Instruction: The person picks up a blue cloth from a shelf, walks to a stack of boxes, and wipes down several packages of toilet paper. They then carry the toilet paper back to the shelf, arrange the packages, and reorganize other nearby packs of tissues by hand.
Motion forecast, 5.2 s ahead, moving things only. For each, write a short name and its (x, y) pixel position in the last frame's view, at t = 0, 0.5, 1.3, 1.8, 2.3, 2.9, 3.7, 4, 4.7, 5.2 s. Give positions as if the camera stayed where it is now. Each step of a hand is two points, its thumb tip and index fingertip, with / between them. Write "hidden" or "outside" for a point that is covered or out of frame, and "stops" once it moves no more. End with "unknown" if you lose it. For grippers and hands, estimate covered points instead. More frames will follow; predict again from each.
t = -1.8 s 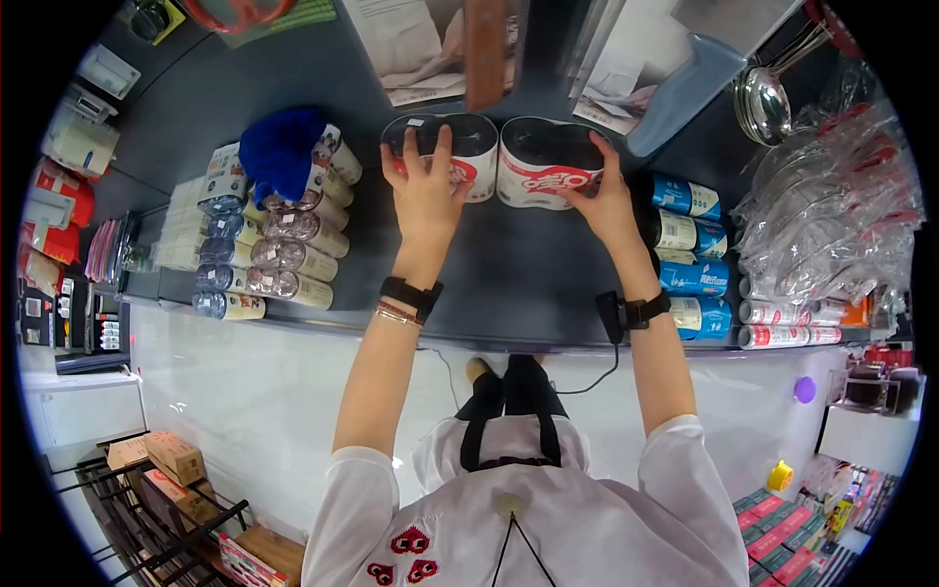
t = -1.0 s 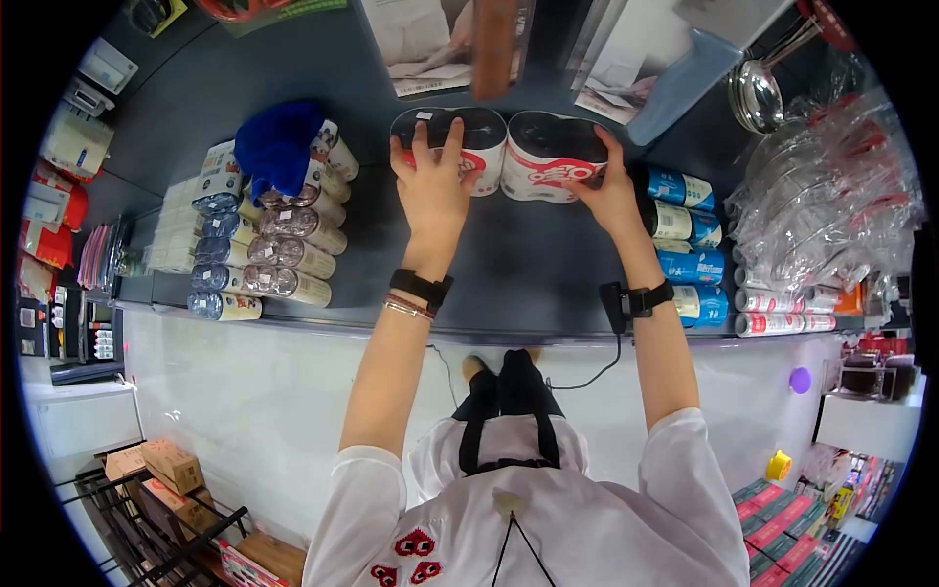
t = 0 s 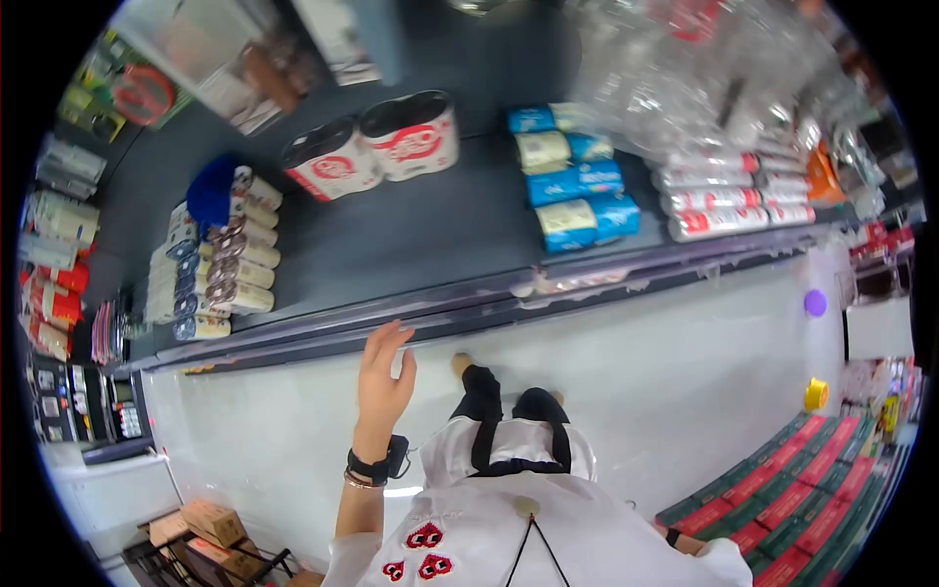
left hand: (407, 351)/(408, 331) (621, 399)/(629, 388) (773, 352)/(777, 349) (810, 347)/(811, 348) (794, 369)/(783, 366) (812, 359)/(805, 357) (843, 378)/(841, 371) (844, 392)/(841, 389) stops
right hand: (613, 535)/(606, 521) outside/(609, 578) (677, 526)/(668, 517) (727, 490)/(715, 484) (777, 475)/(765, 470) (820, 450)/(814, 445) unknown

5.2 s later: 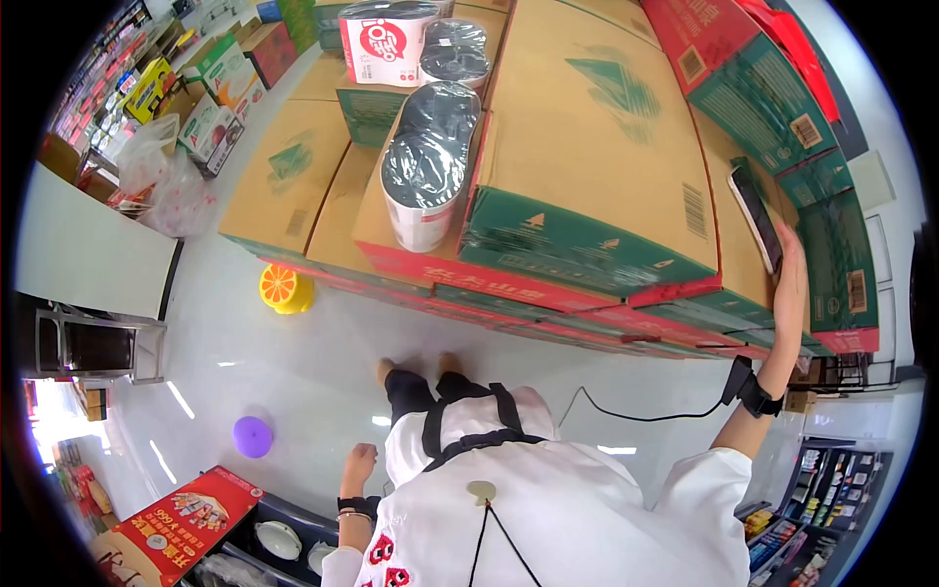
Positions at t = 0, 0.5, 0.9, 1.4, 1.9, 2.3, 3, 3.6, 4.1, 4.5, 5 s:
red and white twin-roll pack with dark top: (423, 188) (423, 188) (423, 188) (423, 188) (436, 159) (329, 169) (282, 191) (273, 168) (287, 199) stops
red and white twin-roll pack with dark top: (453, 56) (453, 56) (453, 56) (453, 56) (453, 56) (453, 56) (442, 65) (321, 140) (327, 182) stops
left hand: (372, 442)/(373, 445) (386, 447)/(385, 448) (374, 408)/(370, 401) (346, 306)/(347, 282) (302, 218)/(313, 200) (293, 216)/(307, 131) (267, 212)/(262, 175) (274, 186)/(249, 167) (299, 249)/(309, 230) (285, 275)/(285, 237) (413, 401)/(424, 378)
right hand: (793, 239)/(778, 220) (813, 262)/(808, 239) (692, 334)/(697, 343) (476, 329)/(460, 316) (360, 200)/(394, 151) (296, 220)/(285, 198) (414, 82)/(457, 49) (290, 166)/(320, 144) (302, 216)/(319, 183) (332, 301)/(338, 276) (456, 516)/(455, 517)

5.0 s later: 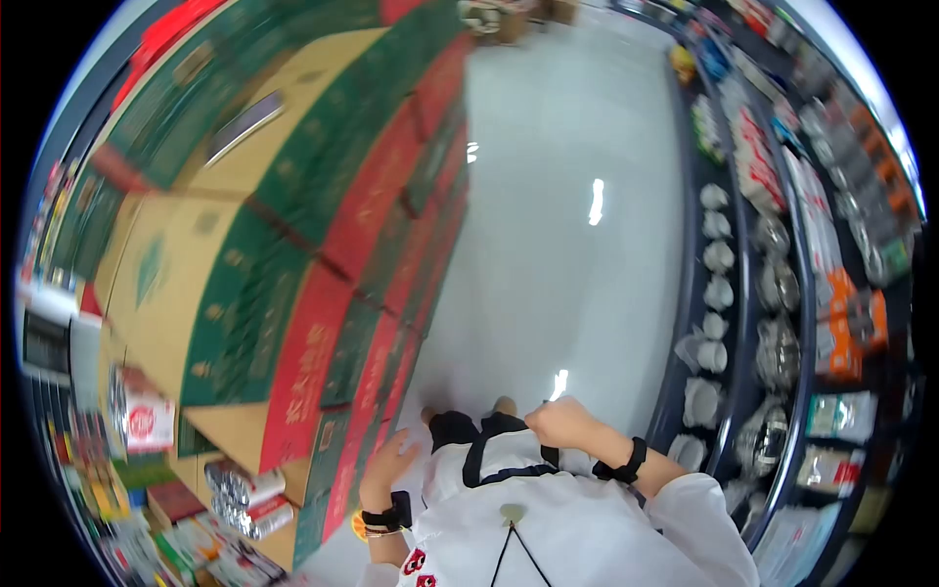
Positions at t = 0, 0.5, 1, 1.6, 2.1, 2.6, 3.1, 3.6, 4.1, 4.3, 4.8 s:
blue cloth: hidden hidden hidden (777, 80) (777, 80) (777, 80) (777, 80) (777, 80) (777, 77) (774, 64) (704, 28)
left hand: (418, 445)/(405, 428) (464, 328)/(449, 321) (555, 179)/(547, 174) (573, 166)/(566, 168) (593, 128)/(585, 131) (656, 76)/(653, 78) (636, 75)/(637, 80) (657, 58)/(655, 62) (664, 66)/(660, 68) (670, 63)/(666, 64) (699, 25)/(692, 20)
right hand: (537, 424)/(539, 425) (623, 311)/(623, 316) (643, 389)/(641, 392) (689, 237)/(687, 242) (695, 162)/(694, 168) (712, 179)/(709, 180) (732, 76)/(731, 75) (778, 78)/(789, 84) (782, 79)/(786, 83) (778, 68)/(781, 72) (708, 33)/(704, 25)

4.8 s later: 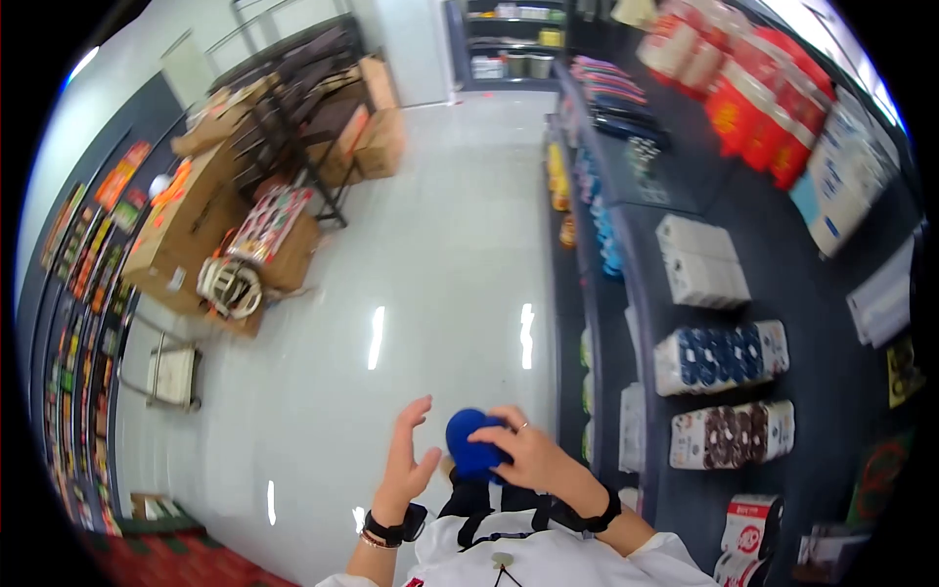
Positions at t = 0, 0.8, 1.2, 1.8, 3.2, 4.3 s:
blue cloth: (475, 442) (253, 552) outside outside hidden hidden
left hand: (447, 443)/(427, 399) (238, 565)/(239, 553) outside outside unknown
right hand: (492, 464)/(472, 435) (243, 535)/(255, 541) outside outside unknown

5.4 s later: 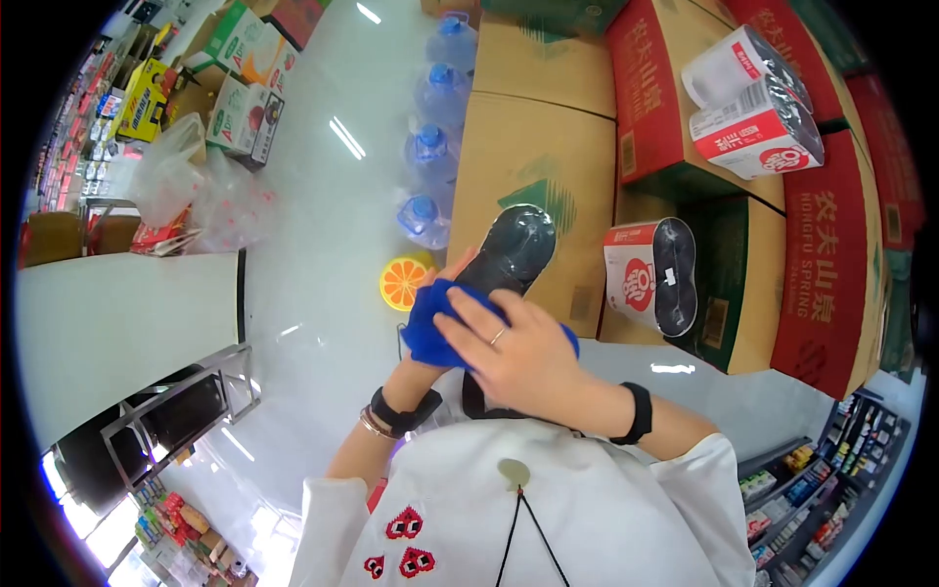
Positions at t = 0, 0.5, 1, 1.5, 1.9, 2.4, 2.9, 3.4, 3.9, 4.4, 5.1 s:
red and white twin-roll pack with dark top: (503, 261) (509, 269) (500, 271) (484, 236) (475, 247) (466, 267) (453, 262) (490, 261) (490, 261) (476, 267) (506, 304)
blue cloth: (455, 324) (441, 330) (561, 222) (454, 318) (448, 283) (529, 225) (495, 247) (446, 339) (480, 325) (546, 289) (597, 286)
left hand: (492, 310)/(474, 253) (489, 313)/(482, 261) (504, 325)/(476, 249) (451, 290)/(439, 236) (465, 277)/(450, 256) (443, 241)/(420, 217) (412, 243)/(405, 226) (467, 256)/(435, 219) (454, 274)/(448, 224) (433, 299)/(482, 271) (503, 338)/(507, 268)
right hand: (483, 347)/(451, 310) (478, 346)/(449, 315) (563, 238)/(573, 189) (487, 326)/(465, 309) (461, 317)/(459, 268) (525, 230)/(540, 189) (499, 275)/(507, 229) (479, 363)/(459, 327) (497, 349)/(492, 307) (549, 310)/(558, 264) (588, 316)/(621, 265)

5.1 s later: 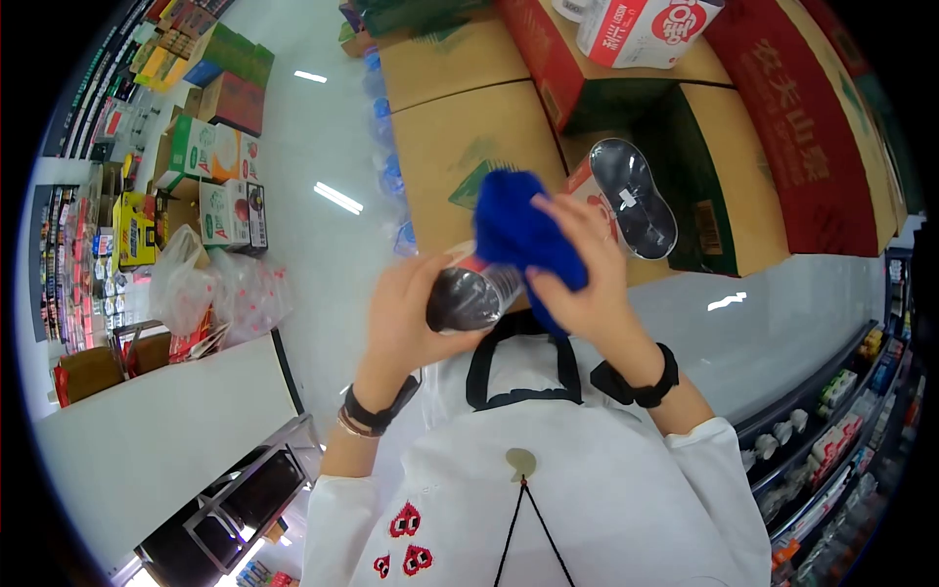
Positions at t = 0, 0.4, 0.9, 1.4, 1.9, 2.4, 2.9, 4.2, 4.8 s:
red and white twin-roll pack with dark top: (477, 289) (471, 313) (472, 264) (422, 258) (431, 250) (431, 231) (431, 232) (440, 274) (437, 294)
blue cloth: (524, 235) (486, 287) (468, 256) (496, 212) (493, 223) (450, 257) (495, 225) (474, 239) (445, 259)
left hand: (476, 320)/(446, 254) (490, 355)/(451, 295) (474, 294)/(433, 237) (390, 267)/(369, 251) (410, 261)/(366, 232) (421, 272)/(385, 227) (462, 260)/(463, 224) (443, 309)/(413, 253) (463, 326)/(418, 268)
right hand: (532, 268)/(535, 204) (499, 299)/(491, 254) (492, 290)/(486, 225) (490, 226)/(509, 175) (500, 251)/(490, 202) (470, 283)/(449, 228) (500, 233)/(508, 189) (493, 275)/(481, 206) (469, 291)/(450, 236)

